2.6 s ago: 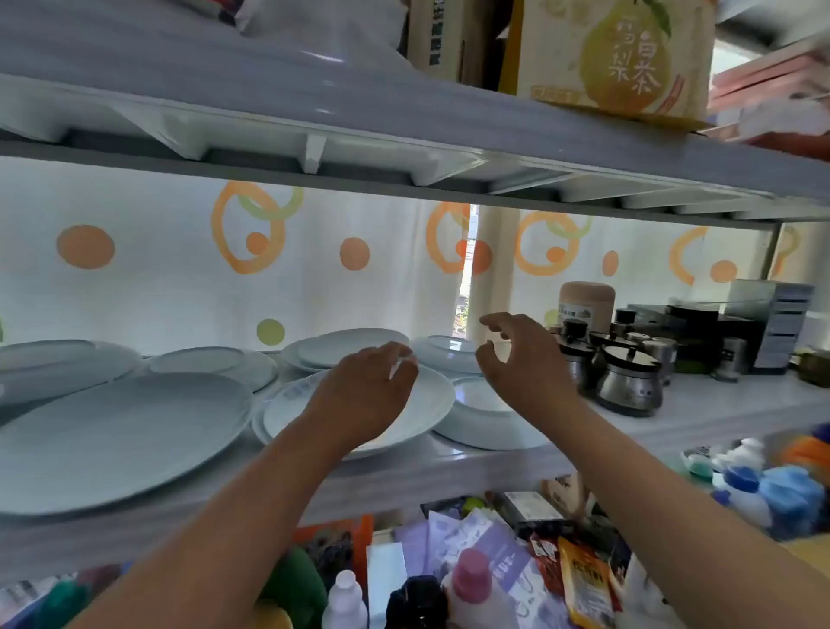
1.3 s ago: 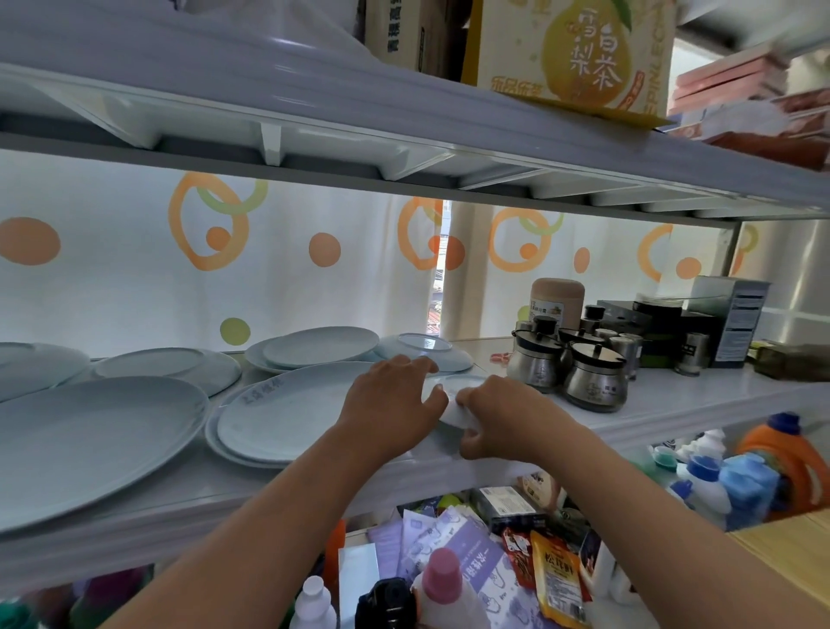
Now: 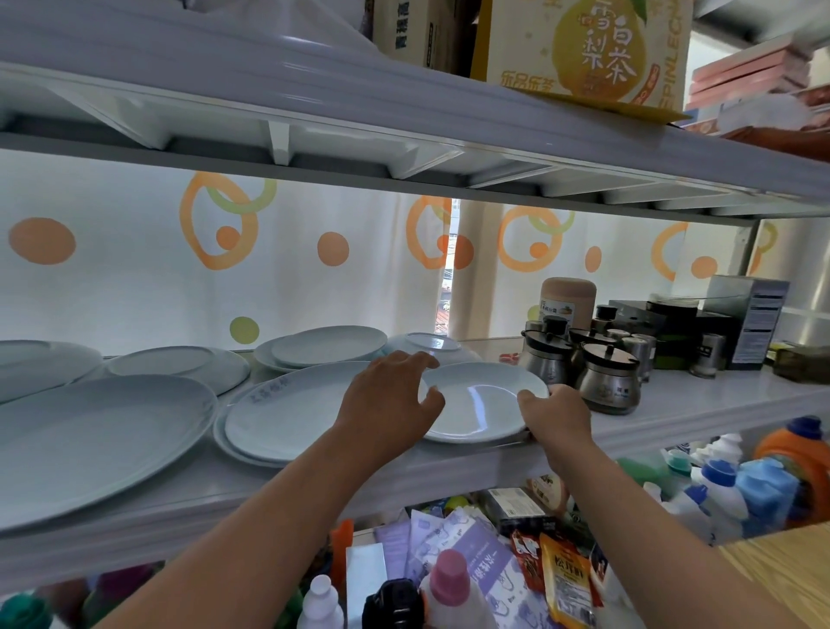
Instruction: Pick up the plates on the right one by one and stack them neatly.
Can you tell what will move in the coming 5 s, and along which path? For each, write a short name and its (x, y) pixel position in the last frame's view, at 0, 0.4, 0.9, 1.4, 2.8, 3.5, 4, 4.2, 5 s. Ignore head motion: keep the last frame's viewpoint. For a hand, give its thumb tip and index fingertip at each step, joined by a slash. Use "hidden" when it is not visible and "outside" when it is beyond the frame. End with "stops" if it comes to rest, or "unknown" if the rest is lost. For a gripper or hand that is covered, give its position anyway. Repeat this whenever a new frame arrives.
pale blue ceramic plate: (482, 401) (479, 409) (459, 419) stops
pale blue ceramic plate: (433, 348) (433, 348) (433, 348) (433, 348) (436, 338) (438, 329) (472, 309) (486, 342) (489, 397)
left hand: (440, 380)/(439, 353) (444, 380)/(443, 354) (417, 370)/(418, 350) (381, 342)/(375, 329) (364, 332)/(362, 322) (399, 326)/(397, 310) (411, 338)/(411, 323) (421, 346)/(418, 331) (435, 370)/(433, 354)
right hand: (524, 390)/(531, 397) (520, 399)/(532, 415) (477, 363)/(468, 355) (411, 362)/(418, 334) (437, 339)/(430, 333) (490, 372)/(468, 337) (513, 311)/(511, 300) (523, 344)/(519, 344) (535, 397)/(554, 385)

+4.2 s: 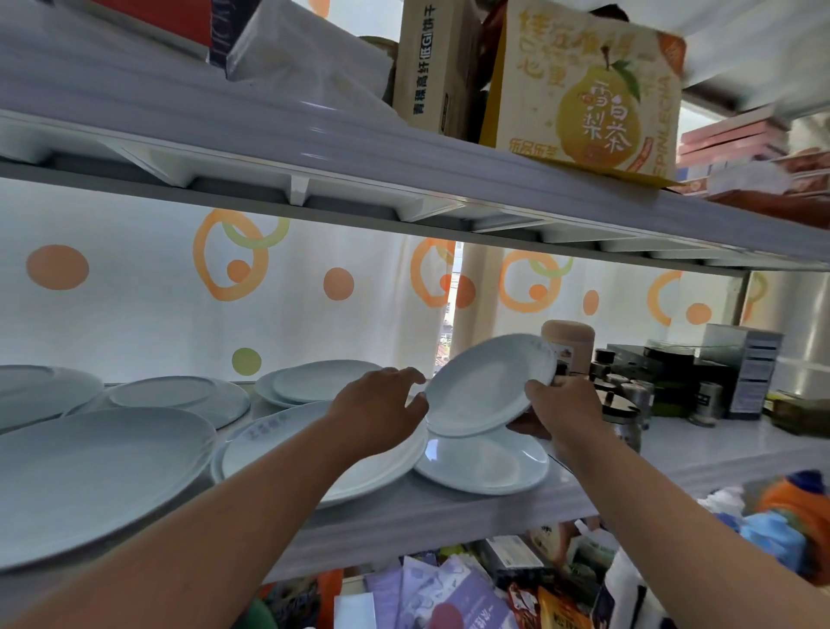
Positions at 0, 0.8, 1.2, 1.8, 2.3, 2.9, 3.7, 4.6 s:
pale blue ceramic plate: (489, 385) (491, 441) (468, 459) stops
pale blue ceramic plate: (415, 390) (415, 390) (415, 390) (415, 390) (415, 390) (435, 390) (427, 352) (483, 382)
left hand: (426, 388)/(423, 372) (440, 413)/(437, 395) (430, 410)/(427, 393) (369, 380)/(366, 366) (371, 375)/(370, 365) (378, 374)/(375, 364) (394, 375)/(390, 364) (412, 390)/(408, 363)
right hand: (526, 390)/(523, 389) (538, 444)/(556, 431) (510, 432)/(517, 442) (415, 396)/(422, 380) (391, 411)/(404, 402) (398, 405)/(401, 388) (449, 351)/(446, 334) (517, 405)/(521, 389)

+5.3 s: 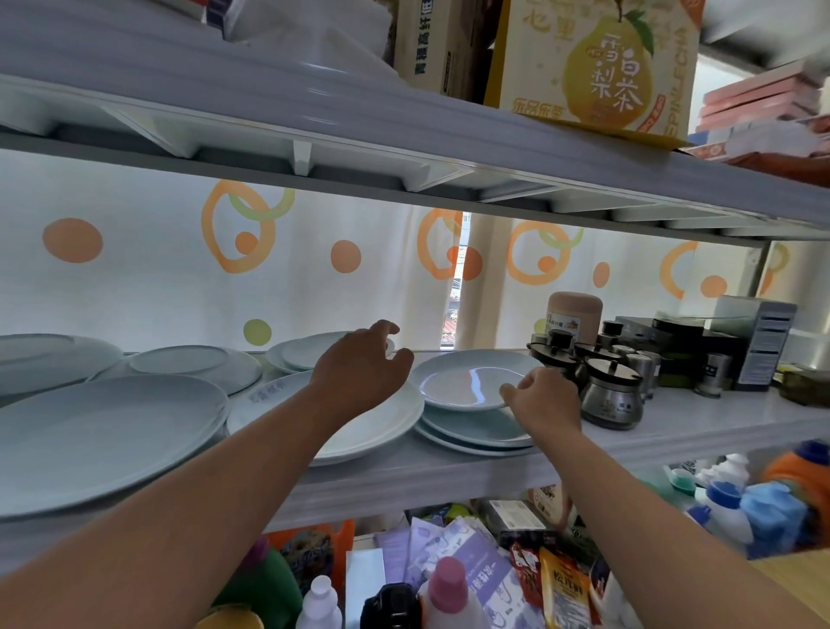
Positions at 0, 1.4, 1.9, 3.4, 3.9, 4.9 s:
pale blue ceramic plate: (475, 380) (475, 410) stops
pale blue ceramic plate: (314, 350) (314, 350) (316, 337) (385, 320) (479, 367) (482, 390)
left hand: (405, 342)/(397, 320) (283, 341)/(282, 331) (289, 348)/(292, 342) (333, 335)/(336, 315) (399, 372)/(404, 349) (409, 383)/(413, 364)
right hand: (504, 384)/(516, 396) (390, 331)/(380, 327) (375, 354)/(373, 368) (438, 331)/(440, 328) (536, 367)/(537, 370) (534, 379)/(531, 377)

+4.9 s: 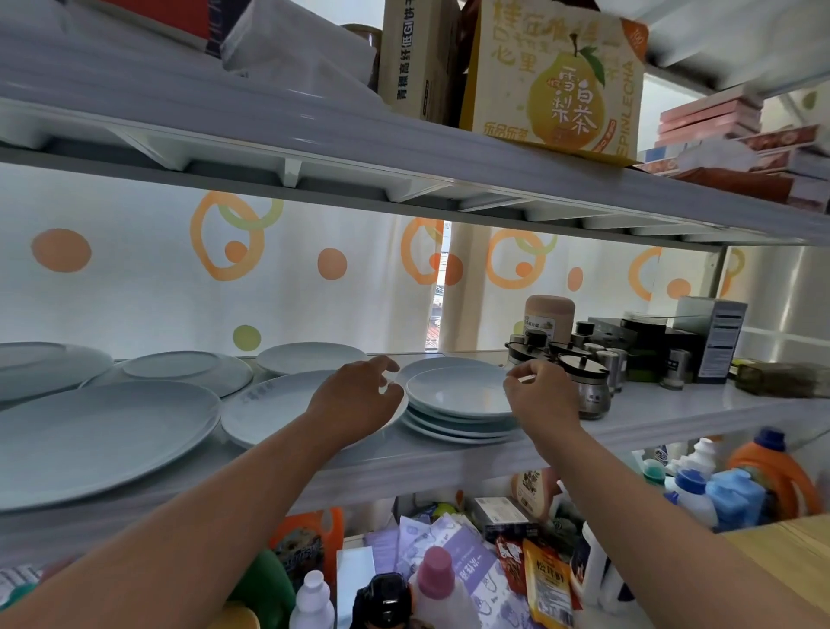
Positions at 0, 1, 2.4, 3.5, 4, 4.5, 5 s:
pale blue ceramic plate: (310, 358) (310, 358) (288, 336) (450, 360) (453, 369) (455, 375) (455, 375)
left hand: (397, 378)/(400, 361) (289, 352)/(292, 348) (274, 340)/(280, 338) (399, 355)/(406, 344) (390, 365)/(398, 357) (387, 361)/(395, 353) (346, 361)/(356, 360)
right hand: (510, 372)/(508, 371) (358, 336)/(352, 337) (337, 343)/(344, 337) (486, 361)/(486, 350) (501, 381)/(499, 349) (474, 362)/(471, 355) (406, 362)/(409, 364)

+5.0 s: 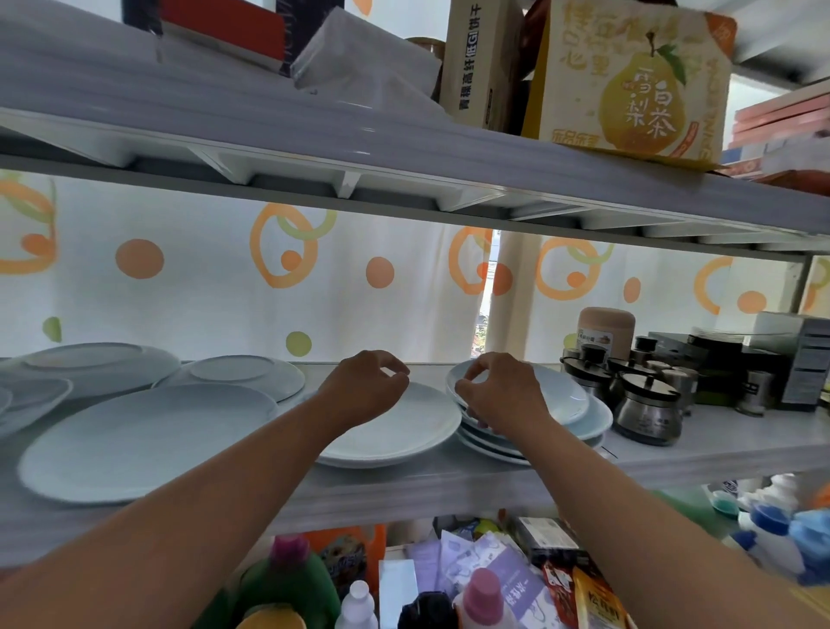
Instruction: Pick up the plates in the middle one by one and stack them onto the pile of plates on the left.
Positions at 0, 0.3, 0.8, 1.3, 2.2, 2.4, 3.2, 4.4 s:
pale blue ceramic plate: (376, 421) (376, 421) (377, 418) (372, 404) (301, 358) (234, 355) outside outside
left hand: (401, 373)/(410, 372) (365, 369)/(375, 369) (325, 382)/(344, 382) (308, 370)/(314, 363) (209, 390)/(225, 384) (114, 386)/(128, 384) outside (65, 374)/(62, 350)
right hand: (461, 376)/(464, 378) (435, 426)/(437, 423) (429, 427)/(421, 420) (439, 397)/(420, 393) (340, 382)/(325, 361) (257, 369)/(255, 355) (60, 385)/(44, 359) (213, 390)/(192, 370)

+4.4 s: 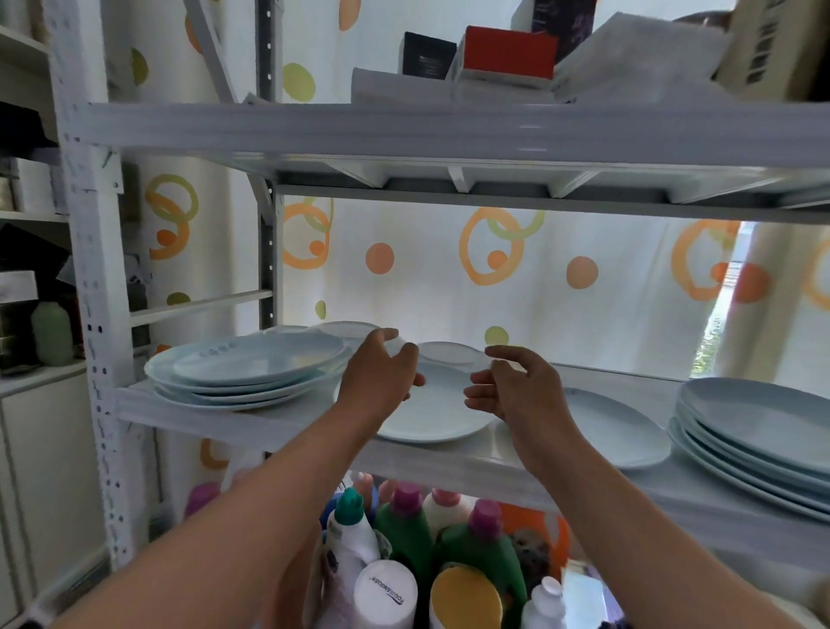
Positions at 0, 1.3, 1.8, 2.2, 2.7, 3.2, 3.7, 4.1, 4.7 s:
pale blue ceramic plate: (599, 427) (623, 425) (660, 396) (786, 385) outside outside outside stops
left hand: (411, 342)/(402, 325) (576, 406)/(561, 389) (591, 395)/(589, 379) (633, 392)/(635, 375) (634, 387)/(637, 380) (643, 394)/(653, 389) (644, 395)/(652, 388) (645, 393)/(653, 388) (530, 325)/(536, 328)
right hand: (503, 370)/(487, 351) (673, 445)/(665, 431) (726, 410)/(709, 392) outside outside outside outside outside (584, 375)/(580, 360)

